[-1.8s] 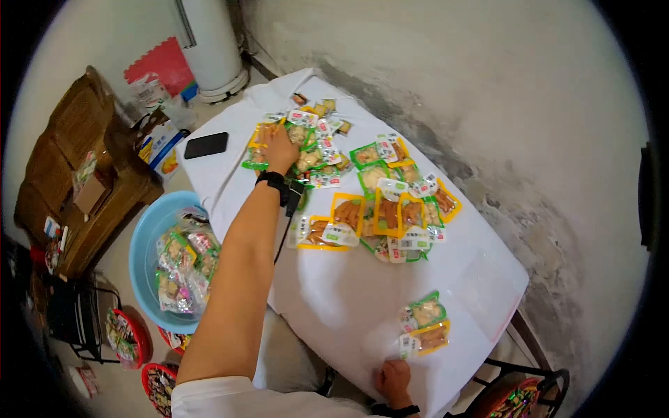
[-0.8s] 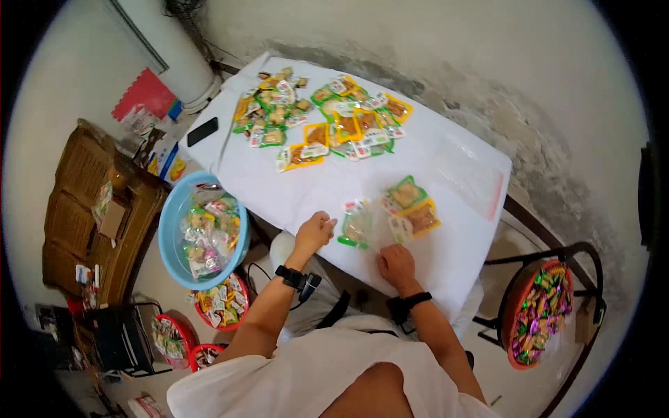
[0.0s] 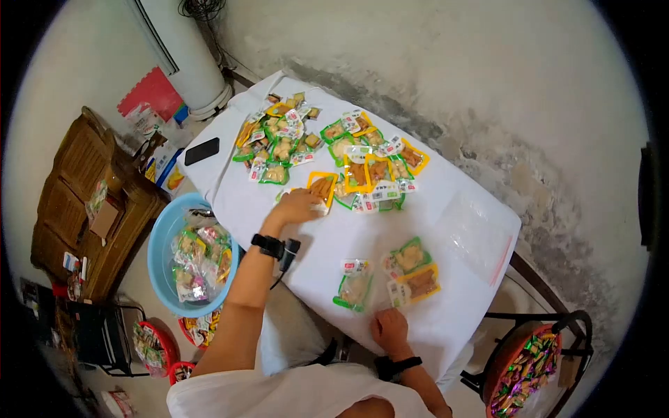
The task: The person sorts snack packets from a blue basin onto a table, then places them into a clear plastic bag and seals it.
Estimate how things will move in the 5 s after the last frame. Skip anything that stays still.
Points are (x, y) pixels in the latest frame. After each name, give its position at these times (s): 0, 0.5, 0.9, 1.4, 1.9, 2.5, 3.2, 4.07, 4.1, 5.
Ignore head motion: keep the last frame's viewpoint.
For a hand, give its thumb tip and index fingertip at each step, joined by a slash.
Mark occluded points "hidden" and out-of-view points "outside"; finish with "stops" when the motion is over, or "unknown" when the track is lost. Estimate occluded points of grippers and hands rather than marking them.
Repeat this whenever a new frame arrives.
clear zip bag: (406, 278) (406, 278) (406, 278) (406, 281) (401, 295) (405, 302) (406, 307) (407, 302) (405, 302) (408, 292)
large green packet of pale snacks: (344, 149) (343, 145) (307, 155) (313, 283) (353, 370) (359, 339) (375, 343) (401, 282) (401, 282) (405, 270)
left hand: (318, 209)/(319, 197) (336, 162)/(341, 143) (302, 168)/(303, 157) (296, 280)/(298, 268) (343, 374)/(358, 352) (347, 343)/(359, 331) (365, 341)/(373, 334) (386, 314)/(391, 292) (385, 309)/(389, 290) (388, 302)/(398, 282)
right hand: (376, 318)/(377, 315) (374, 319)/(376, 316) (372, 318)/(377, 319) (374, 315)/(377, 312) (386, 329)/(388, 323) (404, 333)/(406, 326) (397, 335)/(401, 328) (386, 341)/(388, 332) (386, 340)/(388, 332) (385, 335)/(383, 329)

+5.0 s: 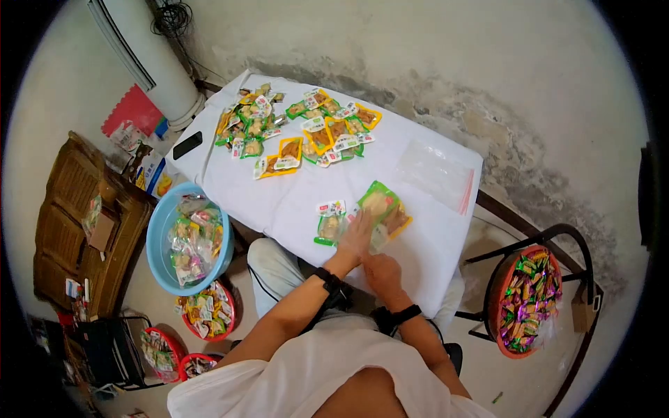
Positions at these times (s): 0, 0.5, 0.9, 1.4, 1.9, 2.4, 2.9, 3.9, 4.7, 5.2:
green-edged snack packet with white top: (330, 224) (330, 224) (330, 224) (330, 224) (330, 224) (330, 224) (330, 224) (304, 262) (379, 230) (387, 227)
yellow snack packet: (318, 136) (318, 136) (320, 136) (306, 137) (316, 252) (311, 259) (283, 189) stops
left hand: (365, 236)/(369, 214) (312, 188)/(317, 189) (316, 128)/(294, 116) (290, 133)/(292, 131) (293, 255)/(300, 250) (289, 258)/(290, 249) (304, 215)/(291, 200) (288, 261)/(291, 251) (374, 237)/(377, 229) (383, 241)/(385, 238)
right hand: (366, 261)/(362, 255) (375, 258)/(375, 250) (375, 263)/(374, 255) (369, 260)/(370, 251) (366, 251)/(368, 243) (382, 256)/(382, 251) (379, 257)/(380, 253) (371, 255)/(373, 248) (366, 262)/(365, 252) (370, 259)/(366, 254)

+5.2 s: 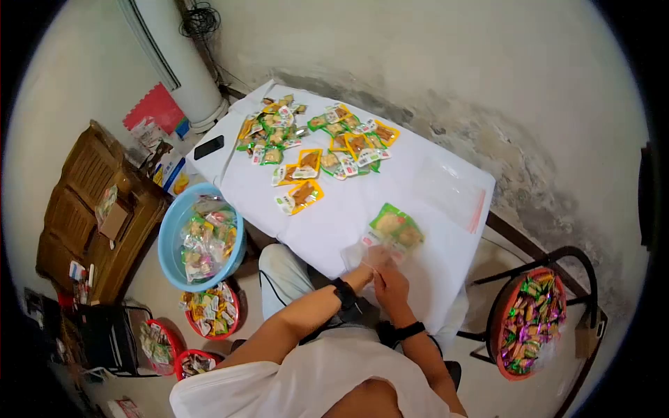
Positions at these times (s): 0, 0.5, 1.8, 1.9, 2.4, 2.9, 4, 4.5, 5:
green-edged snack packet with white top: hidden (288, 135) (288, 135) (286, 134) (309, 153) stops
small red and black snack packet: hidden hidden hidden hidden (278, 141) (279, 141) (302, 129) (307, 135) (313, 141)
left hand: (393, 255)/(395, 252) (356, 270)/(362, 260) (275, 133)/(264, 127) (279, 135)/(271, 129) (283, 148)/(274, 134) (284, 143)/(277, 137) (300, 125)/(300, 122) (305, 133)/(303, 130) (309, 136)/(307, 134)

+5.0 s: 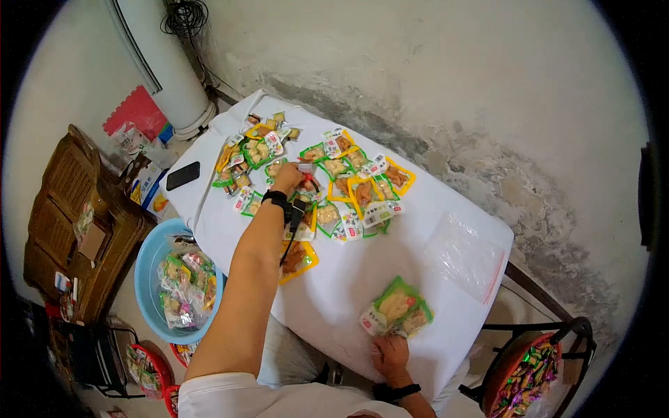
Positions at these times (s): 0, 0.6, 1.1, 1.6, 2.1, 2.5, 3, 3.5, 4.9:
clear zip bag: (393, 315) (393, 315) (393, 315) (393, 315) (393, 315) (393, 315) (393, 315) (393, 315) (398, 334)
large green packet of pale snacks: (391, 305) (391, 305) (391, 305) (391, 305) (391, 305) (391, 305) (391, 305) (391, 305) (400, 322)
small red and black snack packet: (307, 179) (299, 172) (306, 226) (320, 257) (320, 257) (320, 257) (332, 268) (321, 240) (379, 337)
small square tan snack packet: (301, 168) (301, 168) (301, 168) (301, 168) (302, 178) (321, 248) (335, 265) (319, 233) hidden
left hand: (302, 172)/(300, 169) (296, 169)/(292, 162) (299, 221)/(300, 208) (304, 219)/(303, 209) (303, 174)/(299, 166) (324, 259)/(327, 251) (336, 277)/(333, 262) (324, 246)/(320, 234) (382, 343)/(388, 330)
right hand: (377, 345)/(376, 339) (375, 347)/(375, 338) (376, 348)/(376, 339) (376, 346)/(375, 339) (375, 346)/(375, 338) (375, 347)/(376, 336) (375, 347)/(376, 338) (374, 345)/(377, 339) (372, 365)/(375, 358)

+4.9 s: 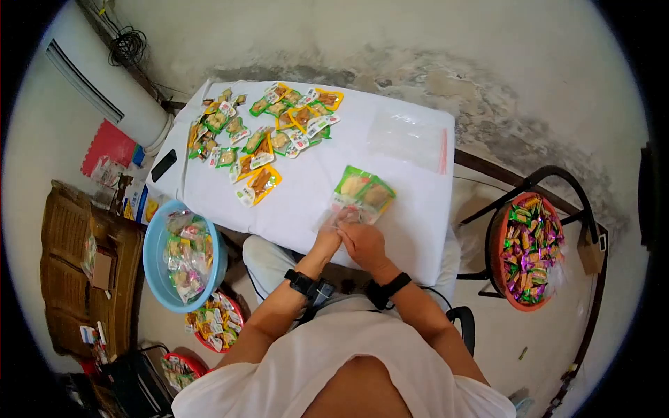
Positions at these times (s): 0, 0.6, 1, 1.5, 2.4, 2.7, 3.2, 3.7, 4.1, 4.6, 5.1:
clear zip bag: (356, 201) (355, 196) (356, 197) (355, 201) (381, 209) (377, 215) (375, 219) (379, 218) stops
small red and black snack packet: (346, 215) (349, 210) (349, 213) (349, 219) (393, 214) hidden hidden hidden hidden hidden hidden
left hand: (350, 219)/(353, 208) (353, 220)/(345, 196) (356, 221)/(354, 197) (311, 232)/(320, 214) (347, 197)/(347, 193) (350, 201)/(350, 198) (358, 200)/(357, 192) (364, 201)/(363, 198) (377, 200)/(373, 198) (390, 199)/(387, 196) (389, 207)/(386, 206)
right hand: (342, 231)/(342, 223) (347, 233)/(347, 225) (350, 233)/(350, 222) (359, 248)/(364, 242) (425, 181)/(424, 181) (394, 201)/(394, 177) (375, 199)/(379, 198) (392, 199)/(395, 198) (402, 200)/(404, 199) (413, 197)/(417, 197) (425, 201)/(428, 199)

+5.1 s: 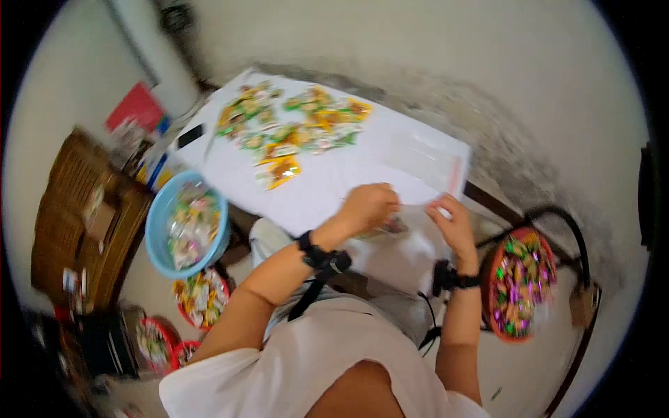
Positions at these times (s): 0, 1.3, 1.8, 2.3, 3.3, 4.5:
clear zip bag: (389, 222) (155, 210) (165, 176) (193, 208) (191, 198) (216, 194)
left hand: (396, 207)/(394, 206) (141, 202)/(143, 201) (160, 190)/(161, 183) (202, 229)/(206, 227) (211, 221)/(199, 206) (362, 211)/(364, 197)
right hand: (429, 209)/(432, 208) (369, 210)/(369, 212) (339, 211)/(340, 212) (340, 218)/(341, 218) (334, 224)/(335, 224) (430, 186)/(433, 178)

